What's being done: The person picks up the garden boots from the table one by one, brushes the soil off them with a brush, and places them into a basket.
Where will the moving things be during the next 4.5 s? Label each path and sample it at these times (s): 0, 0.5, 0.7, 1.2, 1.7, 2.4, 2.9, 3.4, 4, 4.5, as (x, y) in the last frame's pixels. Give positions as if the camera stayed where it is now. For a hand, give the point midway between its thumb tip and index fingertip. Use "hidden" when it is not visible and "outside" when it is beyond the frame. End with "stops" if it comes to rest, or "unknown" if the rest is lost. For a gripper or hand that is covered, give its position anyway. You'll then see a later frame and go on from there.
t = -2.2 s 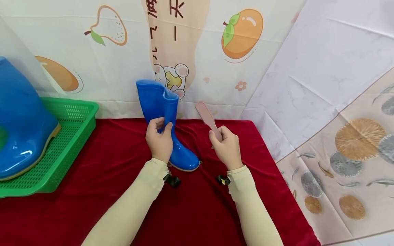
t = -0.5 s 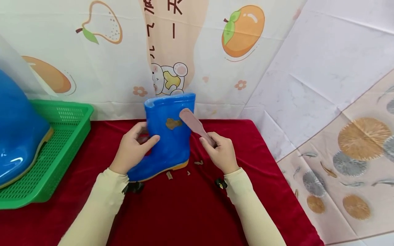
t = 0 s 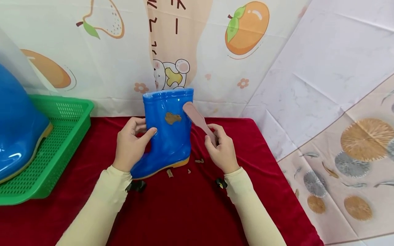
pink shoe brush: (201, 123) (194, 123) (194, 123) (193, 126) (190, 134) (189, 130) (193, 122) (187, 131) (193, 123) (187, 127)
left hand: (149, 124) (151, 124) (153, 125) (155, 126) (150, 123) (153, 125) (157, 126) (155, 125) (154, 125) (156, 128)
right hand: (205, 131) (200, 130) (201, 130) (198, 132) (196, 136) (193, 136) (198, 131) (192, 137) (197, 131) (191, 134)

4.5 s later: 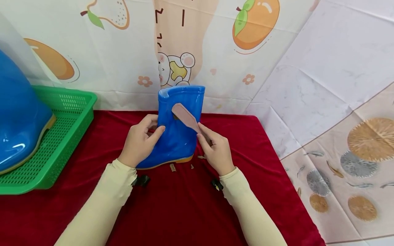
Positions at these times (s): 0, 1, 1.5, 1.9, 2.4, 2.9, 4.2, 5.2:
pink shoe brush: (191, 122) (196, 120) (196, 125) (197, 129) (197, 121) (198, 129) (198, 133) (198, 128)
right hand: (196, 130) (201, 127) (199, 130) (200, 135) (202, 128) (201, 135) (201, 138) (201, 134)

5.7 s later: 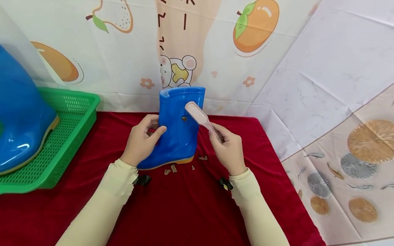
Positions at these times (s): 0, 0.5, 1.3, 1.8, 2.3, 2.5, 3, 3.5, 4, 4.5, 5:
blue rubber boot: (177, 131) (174, 131) (176, 130) (175, 131) (175, 130) (175, 131) (175, 131) (174, 131) (172, 130) (171, 127) (169, 126)
pink shoe brush: (204, 121) (198, 132) (197, 127) (199, 130) (205, 123) (208, 121) (209, 120) (209, 120) (213, 120) (213, 119) (213, 128)
left hand: (161, 122) (159, 121) (160, 121) (158, 121) (158, 121) (158, 121) (158, 121) (157, 121) (155, 120) (154, 120) (151, 119)
right hand: (208, 129) (201, 137) (203, 134) (211, 143) (215, 139) (217, 138) (217, 138) (217, 137) (219, 136) (220, 135) (220, 142)

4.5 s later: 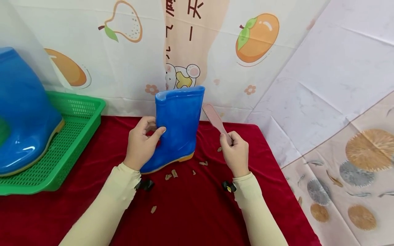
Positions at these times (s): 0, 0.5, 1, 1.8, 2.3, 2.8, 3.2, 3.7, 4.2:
blue rubber boot: (175, 131) (173, 130) (172, 130) (172, 130) (171, 129) (172, 130) (168, 125) (153, 117) hidden
pink shoe brush: (217, 124) (216, 133) (218, 151) (216, 162) stops
right hand: (222, 140) (222, 147) (223, 161) (219, 150) (217, 136) (210, 135) (203, 131) (171, 124) unknown

